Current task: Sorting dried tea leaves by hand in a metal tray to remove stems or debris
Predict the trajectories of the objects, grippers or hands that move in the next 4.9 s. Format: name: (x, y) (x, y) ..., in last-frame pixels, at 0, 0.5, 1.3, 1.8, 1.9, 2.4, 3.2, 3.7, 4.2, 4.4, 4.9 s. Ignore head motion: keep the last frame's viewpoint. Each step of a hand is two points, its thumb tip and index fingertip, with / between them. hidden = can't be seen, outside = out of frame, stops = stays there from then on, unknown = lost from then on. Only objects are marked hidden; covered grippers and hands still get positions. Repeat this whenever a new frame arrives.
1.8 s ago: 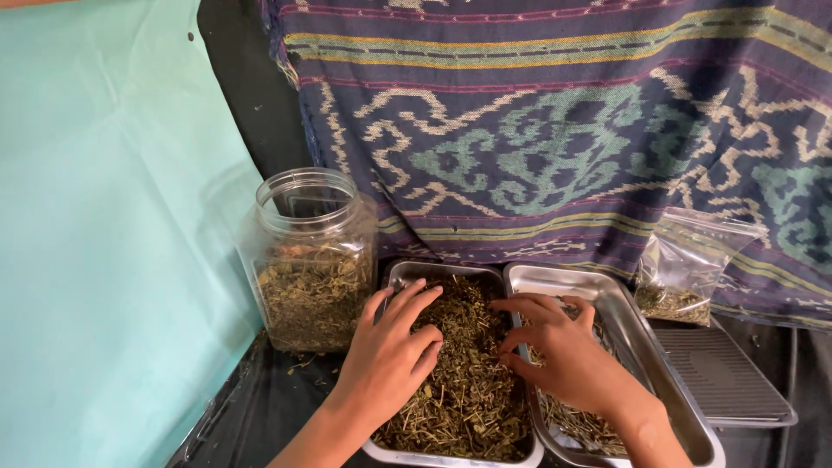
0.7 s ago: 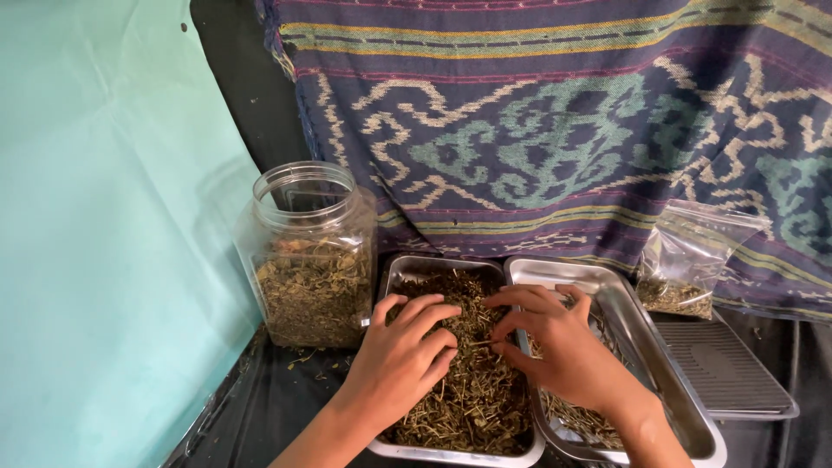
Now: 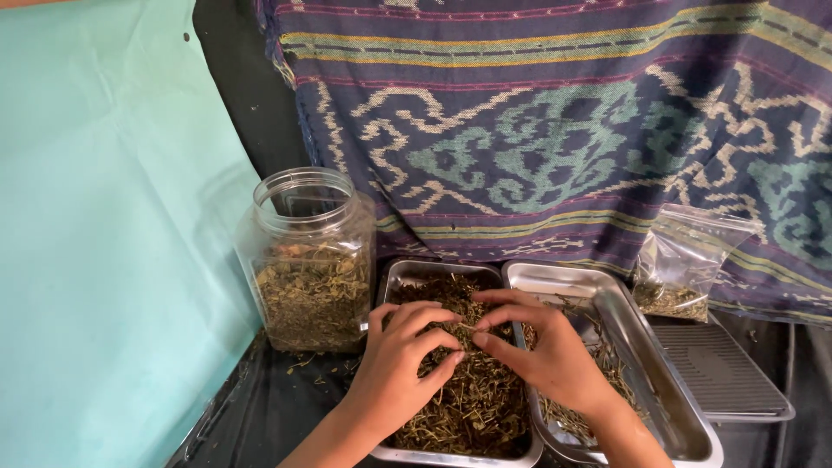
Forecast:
left hand: (461, 357)/(455, 352) (460, 342)/(465, 334) (455, 345)/(457, 336) (424, 339)/(420, 334) (421, 336)/(420, 329) (422, 349)/(413, 346) (437, 346)/(433, 342) (434, 344)/(428, 341) (426, 332)/(430, 327) (420, 322)/(424, 319) (415, 317)/(419, 312)
right hand: (476, 337)/(471, 333) (469, 344)/(462, 337) (482, 343)/(477, 345) (530, 337)/(526, 331) (496, 347)/(493, 341) (484, 346)/(482, 346) (496, 334)/(491, 326) (499, 330)/(497, 320) (516, 317)/(516, 310) (448, 381)/(447, 369) (438, 400)/(434, 393)

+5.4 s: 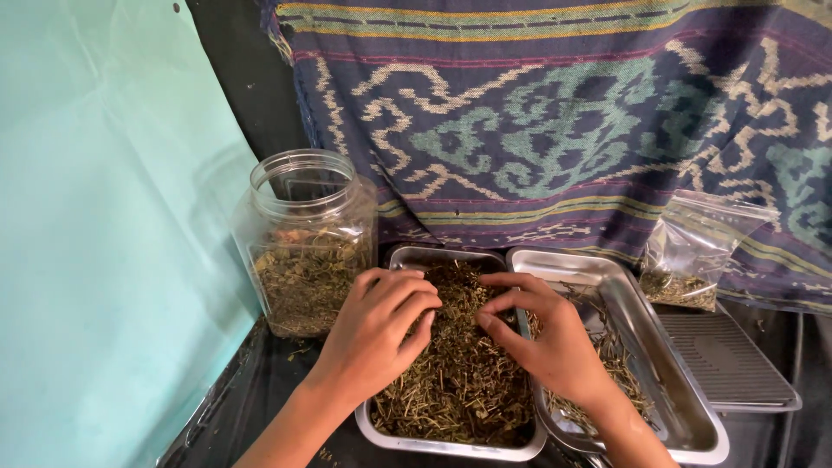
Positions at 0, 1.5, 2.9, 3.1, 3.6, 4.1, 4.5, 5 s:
small dried tea leaf: hidden (444, 316) (325, 180) hidden hidden hidden hidden hidden
left hand: (433, 315)/(439, 303) (438, 323)/(433, 319) (314, 164)/(323, 158) (363, 225)/(370, 214) (438, 371)/(435, 323) (497, 409)/(484, 306) (460, 356)/(470, 290) (445, 328)/(441, 324)
right hand: (481, 317)/(479, 319) (452, 320)/(448, 308) (489, 308)/(483, 307) (492, 306)/(485, 304) (485, 315)/(479, 311) (489, 312)/(485, 305) (488, 313)/(482, 304) (489, 373)/(488, 333)

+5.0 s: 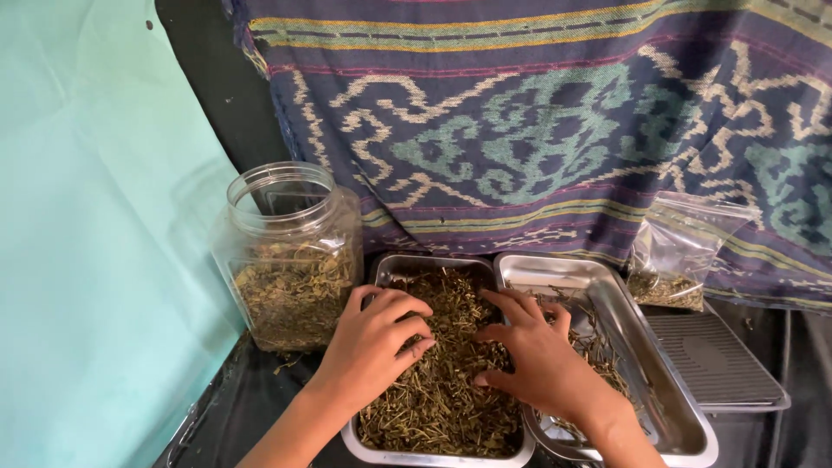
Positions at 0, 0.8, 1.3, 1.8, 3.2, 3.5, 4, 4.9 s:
left hand: (429, 341)/(426, 338) (411, 332)/(412, 329) (422, 341)/(422, 336) (428, 345)/(430, 340) (397, 322)/(407, 310) (404, 352)/(397, 344) (408, 354)/(399, 349) (401, 346)/(408, 346)
right hand: (476, 385)/(474, 345) (458, 347)/(458, 341) (451, 352)/(455, 351) (450, 361)/(458, 357) (420, 386)/(431, 374) (438, 367)/(444, 367) (487, 328)/(486, 329) (466, 356)/(466, 356)

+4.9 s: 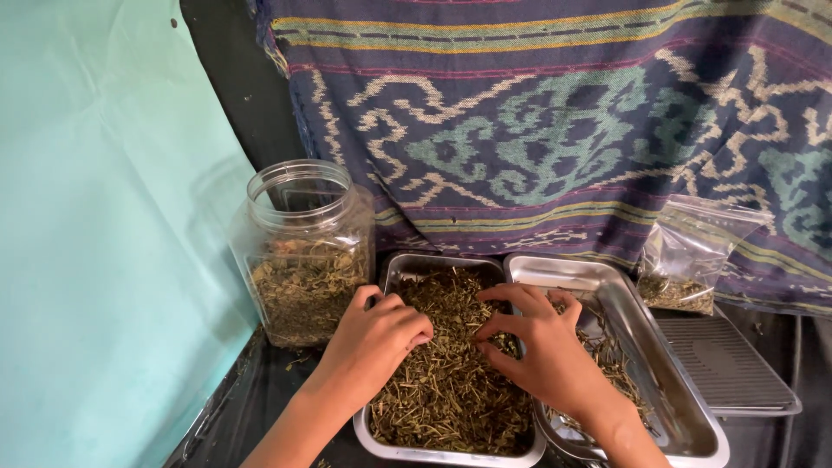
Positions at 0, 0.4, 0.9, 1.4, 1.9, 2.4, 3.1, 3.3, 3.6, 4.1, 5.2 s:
left hand: (415, 341)/(422, 341) (442, 346)/(445, 341) (427, 337)/(429, 335) (427, 331)/(429, 330) (428, 334)/(430, 332) (428, 333)/(430, 329) (450, 343)/(454, 330) (450, 343)/(454, 338) (447, 335)/(451, 335) (318, 191)/(320, 189) (389, 434)/(414, 358)
right hand: (479, 351)/(479, 351) (465, 357)/(465, 346) (540, 317)/(534, 319) (501, 336)/(498, 331) (469, 345)/(467, 342) (451, 351)/(449, 338) (454, 344)/(449, 342) (455, 346)/(450, 343) (463, 332)/(455, 329) (480, 314)/(472, 318) (496, 303)/(489, 305)

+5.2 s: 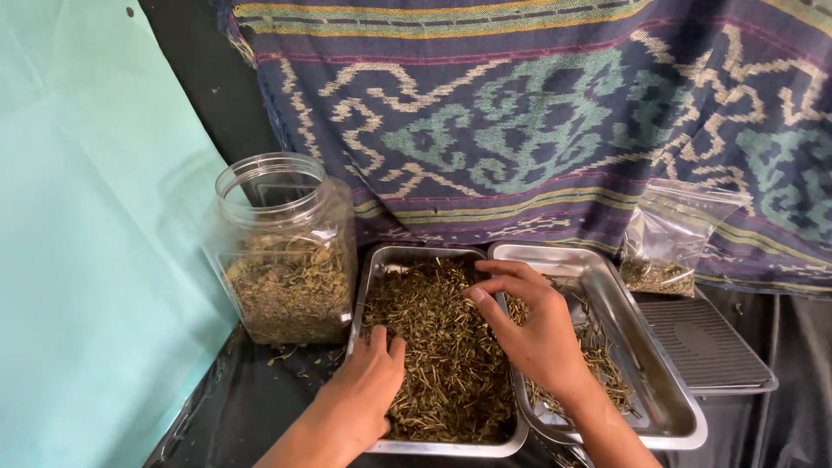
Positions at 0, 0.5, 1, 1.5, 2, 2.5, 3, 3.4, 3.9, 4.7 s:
dried tea leaf sprig: hidden hidden hidden hidden (419, 339) (439, 330) (370, 245) (290, 146) hidden hidden
left hand: (374, 428)/(397, 351) (412, 361)/(415, 320) (400, 315)/(409, 305) (371, 298)/(389, 280) (393, 312)/(407, 297) (433, 344)/(430, 323) (415, 322)/(416, 309) (274, 159)/(274, 160) (340, 218)/(332, 219) (438, 383)/(414, 355)
right hand: (474, 293)/(468, 296) (468, 299)/(459, 299) (442, 333)/(441, 325) (371, 434)/(357, 411) (420, 353)/(417, 337) (439, 340)/(429, 315) (442, 329)/(440, 313) (458, 311)/(456, 301) stops

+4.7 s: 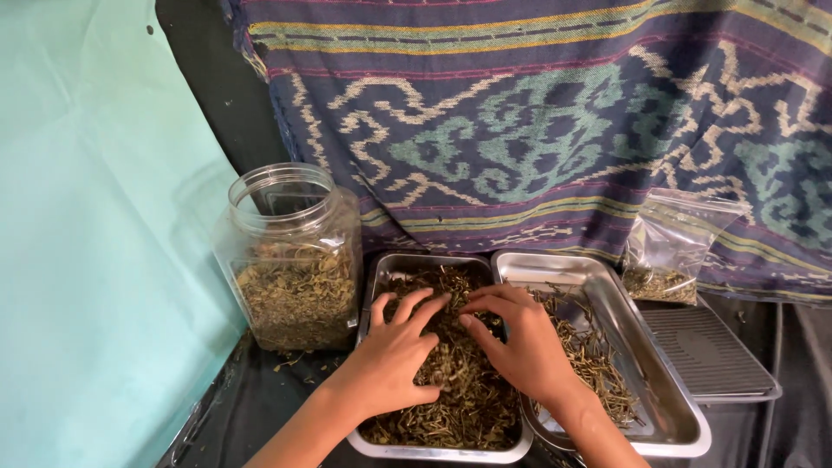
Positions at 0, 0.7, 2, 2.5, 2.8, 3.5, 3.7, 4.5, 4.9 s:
left hand: (443, 389)/(420, 361) (439, 342)/(423, 342) (421, 340)/(419, 339) (419, 336)/(415, 336) (418, 338)/(417, 337) (430, 358)/(421, 347) (427, 357)/(418, 351) (433, 345)/(427, 338) (433, 345)/(429, 337)
right hand: (464, 319)/(462, 310) (456, 379)/(490, 380) (524, 310)/(527, 318) (503, 327)/(502, 325) (475, 357)/(475, 357) (545, 304)/(544, 306) (526, 309)/(527, 310) (461, 353)/(467, 350) (461, 352)/(457, 335)

